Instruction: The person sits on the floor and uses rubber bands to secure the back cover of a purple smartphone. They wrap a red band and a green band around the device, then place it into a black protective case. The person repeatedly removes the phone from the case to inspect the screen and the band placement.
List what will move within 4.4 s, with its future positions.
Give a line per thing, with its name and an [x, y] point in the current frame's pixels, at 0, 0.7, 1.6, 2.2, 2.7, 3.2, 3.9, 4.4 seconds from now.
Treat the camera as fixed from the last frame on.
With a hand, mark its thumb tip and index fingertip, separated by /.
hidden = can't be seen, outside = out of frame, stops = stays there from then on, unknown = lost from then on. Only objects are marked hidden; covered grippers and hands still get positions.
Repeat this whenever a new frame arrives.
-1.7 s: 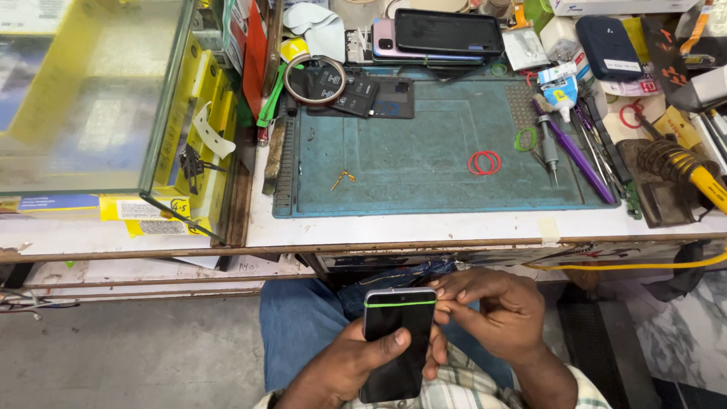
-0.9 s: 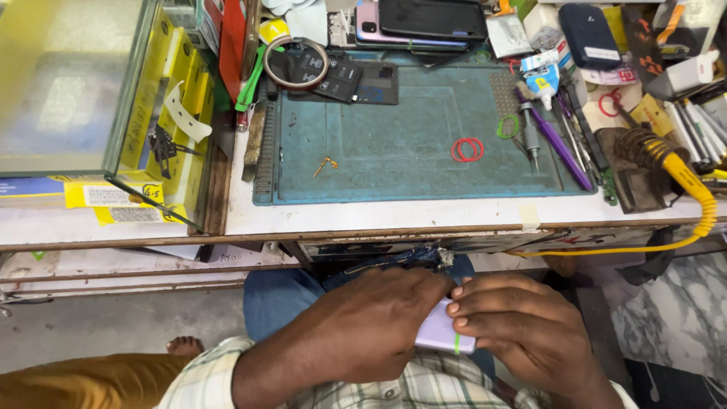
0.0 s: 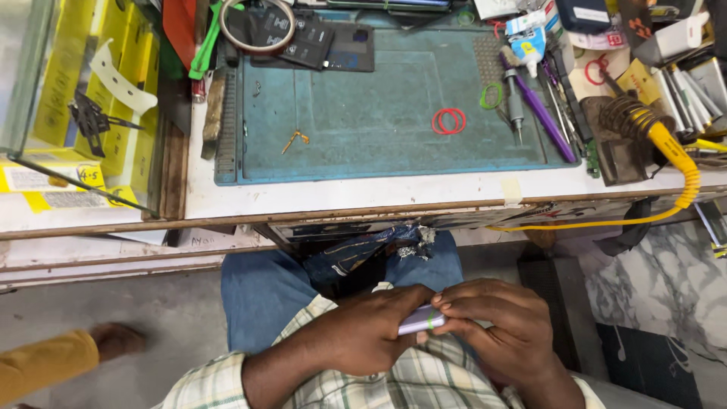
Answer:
purple smartphone: [420, 322] [460, 305] [458, 287] [375, 286] [395, 318] [391, 324] stops
green rubber band: [431, 323] [528, 298] [528, 306] hidden hidden [377, 353] stops
left hand: [422, 342]/[432, 306] [390, 398]/[441, 288] [387, 298]/[397, 282] [391, 309]/[401, 250] [405, 335]/[414, 329] [379, 324]/[412, 298] [384, 316]/[423, 319] [381, 316]/[418, 316]
right hand: [437, 326]/[447, 308] [511, 298]/[507, 286] [499, 293]/[505, 280] [432, 340]/[430, 306] [392, 328]/[378, 307] [389, 318]/[372, 301] [409, 308]/[382, 294] [397, 310]/[379, 292]

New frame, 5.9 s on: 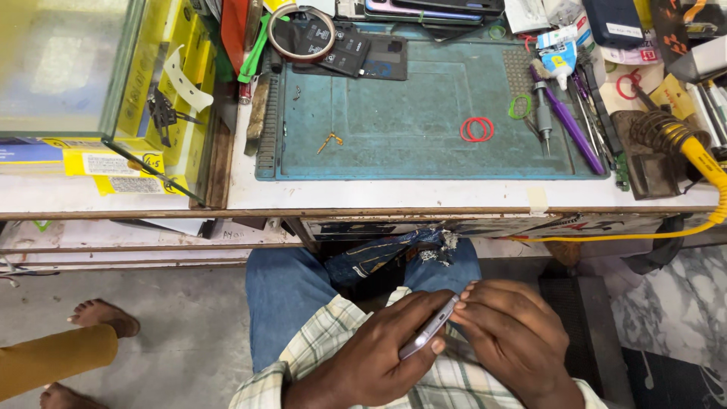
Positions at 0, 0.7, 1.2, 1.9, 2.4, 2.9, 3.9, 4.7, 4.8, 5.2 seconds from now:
purple smartphone: [428, 327] [422, 335] [424, 330] [399, 320] [395, 319] [391, 320] [379, 310] [371, 305] [371, 308] [376, 308]
red rubber band: [473, 131] [473, 131] [473, 131] [473, 131] [473, 131] [473, 131] [460, 115] [414, 235] [403, 244] [419, 246]
green rubber band: hidden hidden hidden [391, 364] [390, 364] [392, 359] [388, 348] stops
left hand: [441, 341]/[451, 294] [442, 340]/[454, 305] [439, 337]/[454, 309] [404, 297]/[431, 307] [368, 299]/[435, 291] [402, 300]/[426, 299] [387, 305]/[416, 283] [374, 292]/[399, 232] [377, 294]/[410, 270] [379, 299]/[404, 260]
right hand: [451, 312]/[462, 304] [444, 322]/[446, 298] [433, 329]/[445, 305] [430, 280]/[417, 266] [424, 275]/[408, 265] [421, 279]/[405, 264] [488, 100]/[489, 79] [424, 229]/[425, 224] [412, 243]/[416, 235] [424, 237]/[416, 233]

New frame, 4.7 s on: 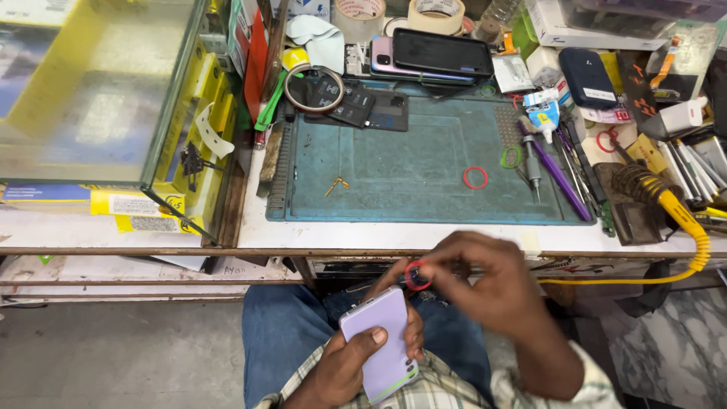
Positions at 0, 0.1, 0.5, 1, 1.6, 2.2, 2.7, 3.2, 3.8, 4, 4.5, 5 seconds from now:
purple smartphone: [381, 344] [381, 347] [386, 347] [385, 316] [357, 336] [361, 324] [357, 346] [371, 333] [369, 361] [394, 362] [376, 332] [371, 365]
red rubber band: [418, 275] [408, 284] [423, 286] [388, 322] [407, 300] [357, 336] [408, 307] [371, 334] [413, 323] [395, 359] [372, 332] [370, 324]
green rubber band: [395, 384] [396, 387] [395, 388] hidden hidden hidden hidden hidden hidden hidden hidden outside
left hand: [384, 331]/[406, 273] [387, 333]/[416, 309] [390, 338]/[411, 300] [397, 333]/[391, 279] [372, 353]/[396, 316] [372, 339]/[374, 298] [376, 367]/[391, 316] [386, 348]/[395, 316] [392, 379]/[405, 327] [391, 389]/[406, 324] [383, 359]/[388, 306] [375, 345]/[409, 308]
right hand: [429, 270]/[430, 265] [419, 284]/[422, 276] [429, 278]/[421, 274] [388, 395]/[371, 370] [591, 262]/[494, 239] outside [589, 254]/[476, 227] outside/[411, 406] [566, 277]/[448, 266] [462, 357]/[397, 307] [393, 378]/[398, 358] [410, 334]/[412, 316]

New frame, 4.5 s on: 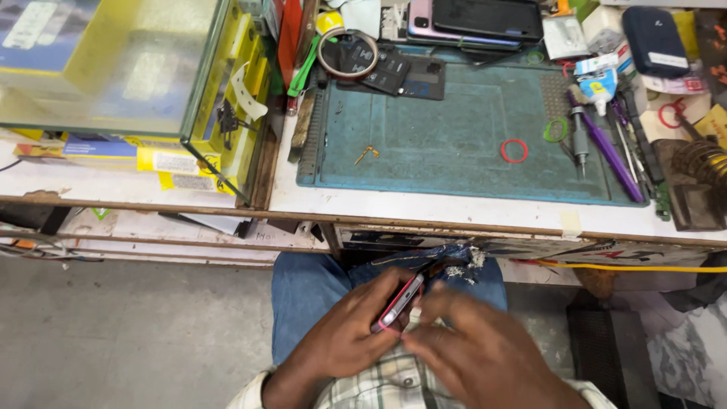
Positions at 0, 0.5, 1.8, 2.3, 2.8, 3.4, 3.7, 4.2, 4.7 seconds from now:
purple smartphone: [399, 303] [392, 335] [418, 334] [412, 331] [412, 331] [410, 328] [414, 329] [428, 303] [421, 323]
red rubber band: [394, 303] [393, 296] [405, 333] [398, 333] [400, 332] [402, 326] [408, 328] [488, 293] [482, 321]
green rubber band: hidden [389, 379] hidden hidden hidden hidden hidden [367, 311] [369, 327]
left hand: [404, 330]/[412, 279] [396, 315]/[434, 283] [411, 351]/[427, 335] [406, 351]/[429, 326] [410, 350]/[427, 322] [410, 346]/[430, 327] [411, 360]/[430, 340] [398, 341]/[420, 294] [402, 335]/[411, 314]
right hand: [413, 350]/[419, 331] [434, 309]/[437, 291] [440, 342]/[430, 321] [421, 337]/[410, 322] [415, 339]/[405, 323] [409, 349]/[398, 310] [423, 341]/[418, 317] [476, 306]/[474, 290] [436, 333]/[438, 313]

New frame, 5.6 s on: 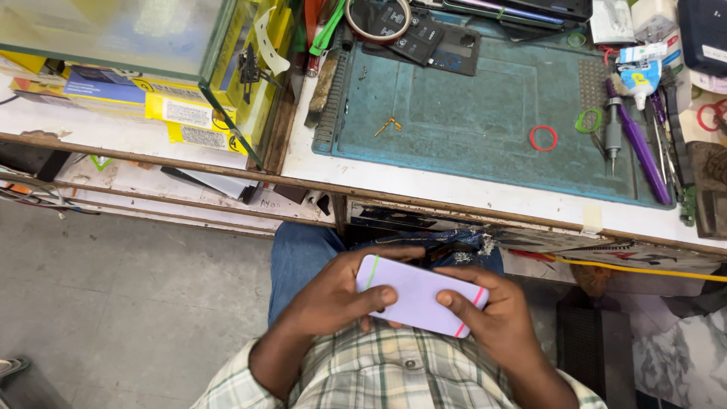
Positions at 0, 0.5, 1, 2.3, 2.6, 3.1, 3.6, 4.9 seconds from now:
purple smartphone: [421, 297] [403, 292] [415, 291] [424, 295] [424, 295] [419, 296] [407, 291] [421, 319]
red rubber band: [471, 312] [428, 341] [421, 338] [436, 347] [434, 347] [433, 349] [447, 330] [414, 368]
green rubber band: [371, 274] [391, 268] [413, 249] [415, 246] [415, 246] [409, 249] [386, 256] [428, 275]
left hand: [397, 297]/[414, 258] [397, 324]/[408, 232] [391, 240]/[413, 230] [374, 233]/[420, 214] [381, 232]/[403, 214] [430, 289]/[438, 224] [424, 298]/[426, 221] [431, 320]/[455, 300]
right hand: [440, 296]/[436, 276] [425, 301]/[409, 270] [445, 295]/[392, 291] [469, 275]/[385, 293] [469, 276]/[386, 292] [462, 282]/[404, 304] [400, 341]/[426, 247] [448, 289]/[453, 269]

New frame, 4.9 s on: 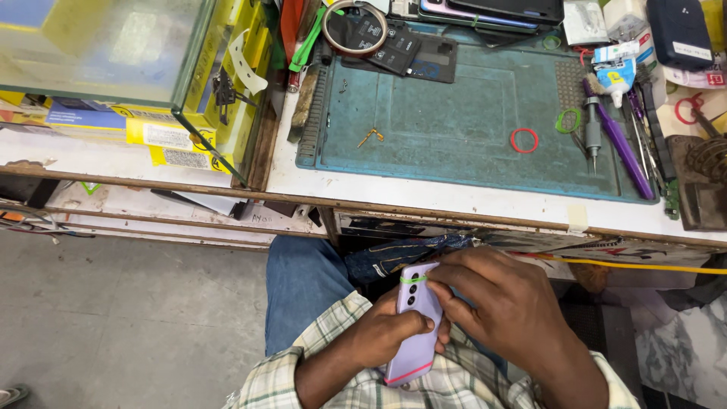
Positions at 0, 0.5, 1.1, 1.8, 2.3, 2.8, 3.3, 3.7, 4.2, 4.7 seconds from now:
purple smartphone: [415, 324] [417, 325] [417, 321] [420, 307] [440, 341] [425, 300] [399, 320] stops
red rubber band: [409, 374] [412, 377] [407, 368] [436, 278] [439, 279] [441, 279] [381, 367] [386, 365] [387, 368] [388, 371]
green rubber band: [415, 279] [416, 281] [432, 291] [454, 289] [454, 340] [428, 311] [414, 279] [411, 274] stops
left hand: [424, 325]/[447, 303] [428, 324]/[447, 312] [422, 326]/[451, 265] [421, 349]/[457, 266] [426, 368]/[434, 303] [422, 324]/[433, 274] [398, 331]/[433, 265] [398, 322]/[441, 298] [391, 315]/[444, 289] [392, 318]/[440, 300]
right hand: [435, 293]/[439, 273] [444, 308]/[434, 278] [452, 318]/[464, 311] [642, 276]/[533, 248] [462, 372]/[440, 333] [451, 339]/[453, 323] [447, 285]/[452, 275] [448, 283]/[451, 272] [443, 290]/[446, 277] [445, 290]/[445, 280]

